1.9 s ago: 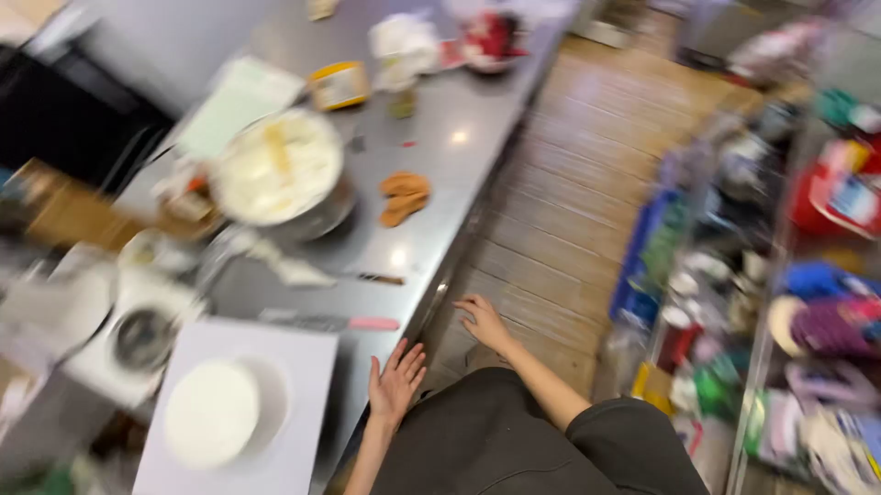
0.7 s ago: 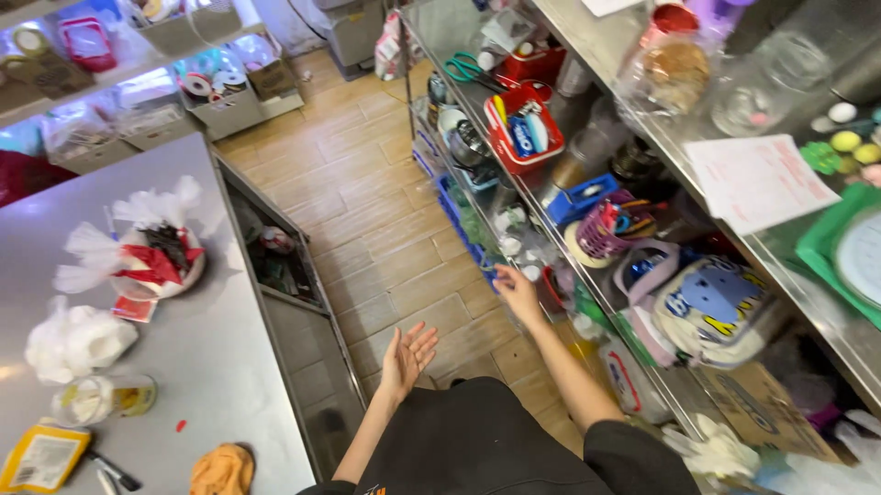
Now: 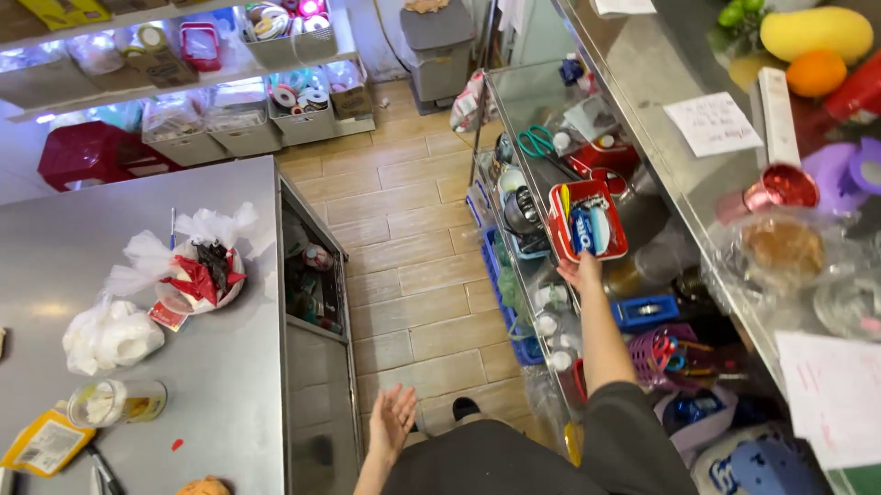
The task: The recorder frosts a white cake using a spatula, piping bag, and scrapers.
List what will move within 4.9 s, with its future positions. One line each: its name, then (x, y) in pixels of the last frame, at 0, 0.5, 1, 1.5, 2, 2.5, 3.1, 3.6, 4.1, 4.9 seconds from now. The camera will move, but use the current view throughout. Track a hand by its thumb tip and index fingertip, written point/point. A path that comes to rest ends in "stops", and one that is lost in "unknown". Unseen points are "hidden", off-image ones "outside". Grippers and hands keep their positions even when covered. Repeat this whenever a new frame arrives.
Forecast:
red plastic basket with Oreo pack and tools: (586, 223) (448, 286) (349, 402) outside outside outside outside outside outside (256, 383)
white plastic scraper: hidden hidden (322, 430) outside outside outside outside hidden hidden outside
left hand: (380, 391)/(401, 384) (438, 327)/(425, 304) (300, 459)/(296, 459) outside outside outside outside outside outside outside
right hand: (579, 251)/(571, 253) (481, 305)/(479, 310) (393, 386)/(400, 392) (346, 491)/(348, 494) outside outside (348, 477)/(344, 477) (341, 488)/(338, 488) (329, 487)/(323, 480) (296, 382)/(300, 389)

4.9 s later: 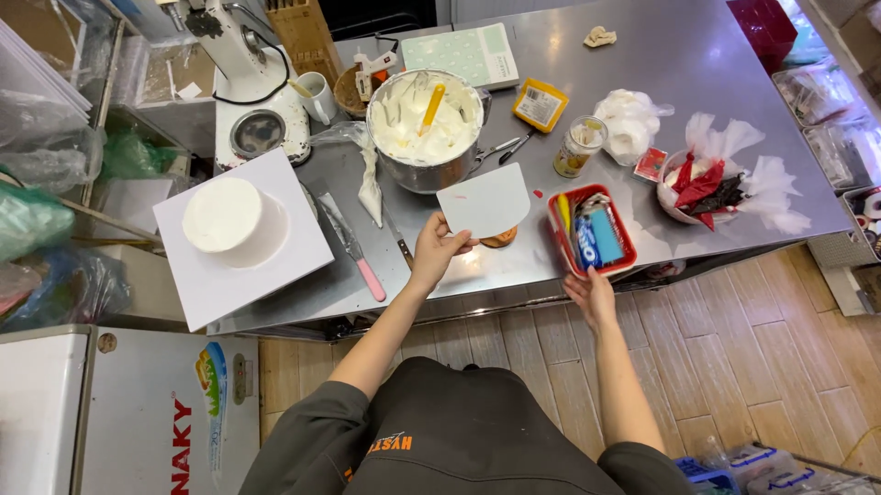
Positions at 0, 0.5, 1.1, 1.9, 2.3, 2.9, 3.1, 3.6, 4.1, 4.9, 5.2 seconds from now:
red plastic basket with Oreo pack and tools: (592, 231) (600, 208) stops
white plastic scraper: (485, 202) (580, 262) (615, 287) (593, 293) (577, 286) (616, 302) (647, 303) (675, 313) (654, 310) (551, 307) (536, 351)
orange cloth: (498, 237) (498, 237) (489, 220) (465, 266) (488, 264) (542, 317) (567, 311) (568, 292) (548, 292) (479, 276) (505, 322)
left hand: (465, 231)/(459, 222) (515, 306)/(517, 291) (496, 237)/(489, 210) (447, 231)/(471, 232) (500, 250)/(495, 236) (515, 269)/(534, 234) (505, 308)/(536, 329) (493, 273)/(499, 267) (470, 273)/(502, 251) (494, 270)/(492, 246) (517, 326)/(529, 291)
right hand: (592, 266)/(578, 268) (593, 269)/(565, 257) (625, 296)/(615, 279) (603, 298)/(598, 286) (589, 294)/(587, 275) (610, 300)/(596, 309) (646, 302)/(634, 312) (673, 312)/(661, 326) (649, 310)/(643, 314) (574, 312)/(557, 316) (537, 333)/(538, 334)

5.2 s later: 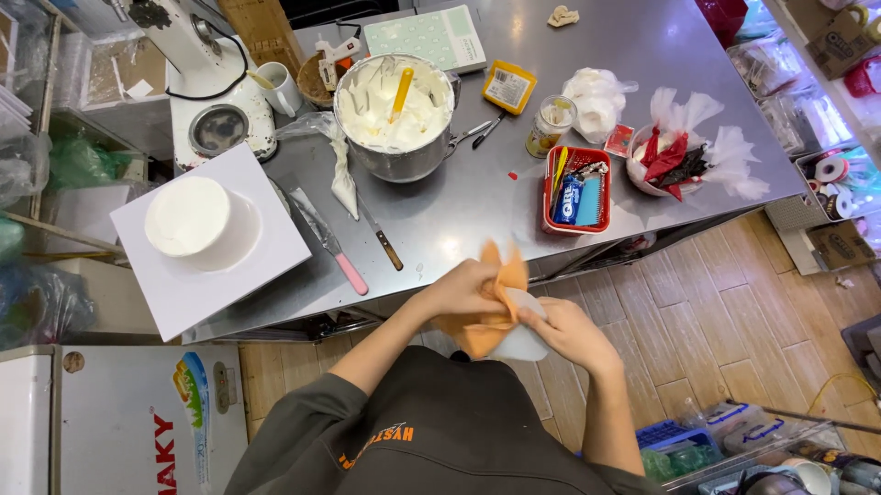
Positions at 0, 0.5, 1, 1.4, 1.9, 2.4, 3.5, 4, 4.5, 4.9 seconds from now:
white plastic scraper: (520, 330) (524, 339) (529, 318) (515, 315) (540, 290) (542, 300) (553, 286) (527, 312) (601, 270) (543, 308)
orange cloth: (489, 302) (496, 315) (479, 322) (475, 311) (492, 320) (483, 317) (512, 310) (488, 325) (506, 339) (504, 310)
left hand: (500, 307)/(511, 271) (501, 315)/(503, 301) (496, 305)/(495, 296) (487, 278)/(486, 281) (507, 294)/(503, 298) (490, 302)/(501, 295) (535, 293)/(531, 303) (502, 312)/(520, 302) (512, 331)/(520, 331) (520, 299)/(526, 295)
right hand: (521, 311)/(521, 314) (510, 304)/(506, 304) (550, 298)/(541, 306) (518, 305)/(510, 295) (552, 283)/(542, 283) (553, 285)/(548, 283) (579, 267)/(561, 268) (536, 286)/(527, 284) (650, 258)/(623, 247) (572, 282)/(555, 285)

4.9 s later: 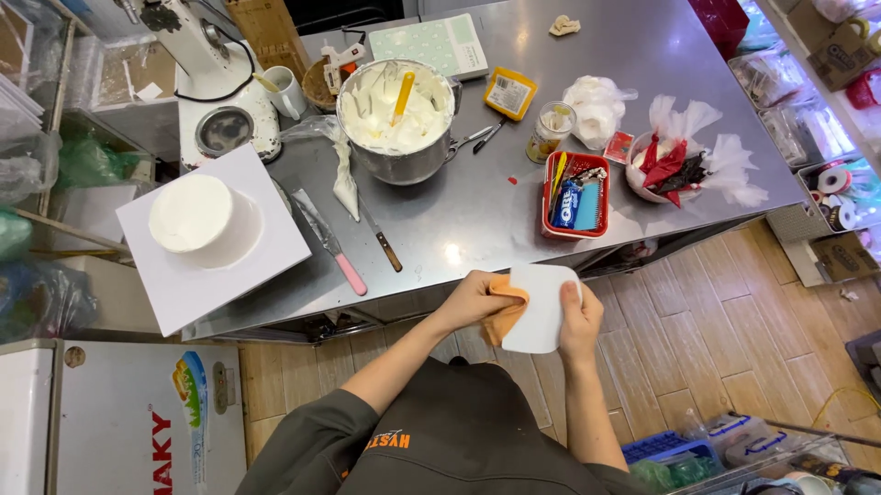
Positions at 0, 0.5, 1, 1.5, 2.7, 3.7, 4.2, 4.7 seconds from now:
white plastic scraper: (541, 308) (537, 303) (560, 288) (541, 308) (539, 315) (522, 308) (542, 298) (515, 294)
orange cloth: (502, 309) (495, 309) (504, 298) (494, 301) (495, 290) (485, 262) (466, 284) (493, 312)
left hand: (518, 299)/(525, 295) (504, 298)/(512, 281) (516, 304)/(520, 291) (514, 295)/(517, 286) (494, 283)/(507, 269) (477, 269)/(486, 260) (468, 307)/(461, 258) (498, 309)/(504, 283)
right hand: (570, 283)/(553, 285) (569, 278)/(545, 280) (599, 274)/(576, 271) (568, 286)/(553, 285) (563, 295)/(550, 290) (542, 303)/(550, 303) (565, 298)/(569, 295) (505, 287)/(513, 287)

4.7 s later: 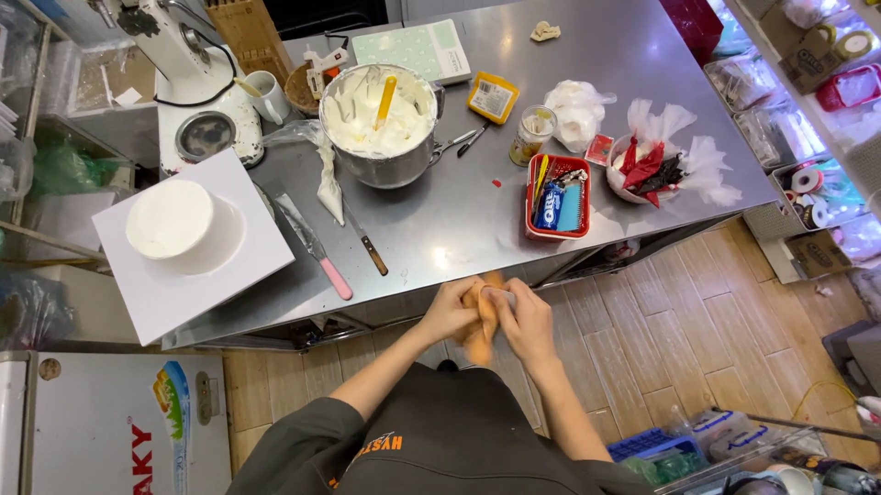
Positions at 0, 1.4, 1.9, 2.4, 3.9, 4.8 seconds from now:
white plastic scraper: (504, 298) (511, 308) (528, 305) (676, 265) (318, 254) (215, 209)
orange cloth: (482, 316) (487, 315) (495, 314) (505, 288) (451, 203) (451, 203)
left hand: (487, 313)/(493, 288) (493, 299)/(491, 292) (498, 282)/(502, 281) (478, 247)/(487, 241) (280, 382)/(283, 408) (82, 321)/(152, 304)
right hand: (494, 291)/(501, 292) (529, 286)/(526, 306) (556, 282)/(546, 299) (710, 302)/(708, 284) (328, 261)/(332, 244) (242, 227)/(216, 204)

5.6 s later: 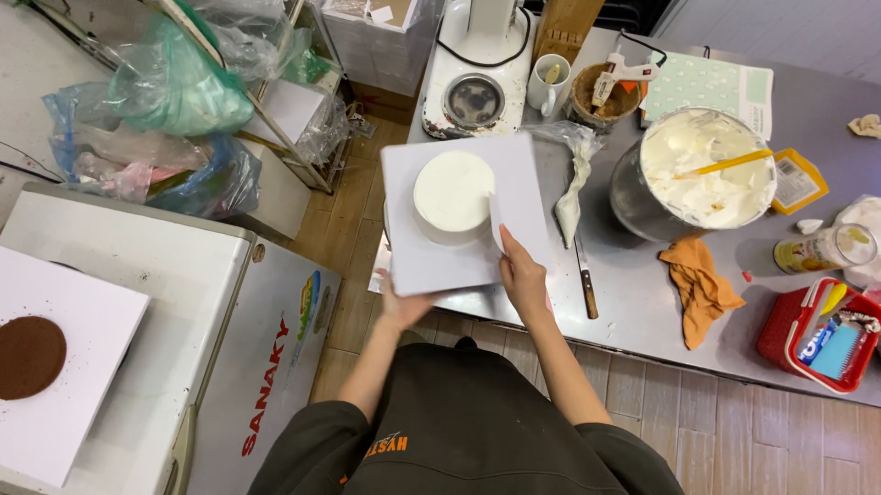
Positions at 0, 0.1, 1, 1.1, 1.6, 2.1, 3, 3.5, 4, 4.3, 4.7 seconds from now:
white plastic scraper: (496, 221) (497, 225) (507, 232) (504, 231) (506, 236) (540, 249) (630, 291) stops
piping bag of white cream: (573, 195) (573, 195) (573, 195) (573, 195) (573, 195) (573, 195) (567, 176) (574, 226) (559, 285) (552, 249) (549, 223)
left hand: (378, 266)/(427, 261) (351, 260)/(397, 246) (356, 259)/(395, 249) (366, 252)/(405, 248) (395, 257)/(437, 258) (351, 264)/(400, 248) (428, 278)/(434, 276) (374, 281)/(415, 276) (408, 278)/(453, 276) (376, 276)/(433, 271) (318, 279)/(369, 252)
right hand: (508, 258)/(504, 227) (507, 260)/(506, 230) (507, 268)/(507, 235) (505, 268)/(504, 235) (506, 275)/(505, 244) (535, 262)/(544, 237) (553, 199)/(579, 179) (576, 257)/(579, 232) (571, 307)/(570, 279) (584, 229)/(560, 242) (594, 201)/(563, 221)

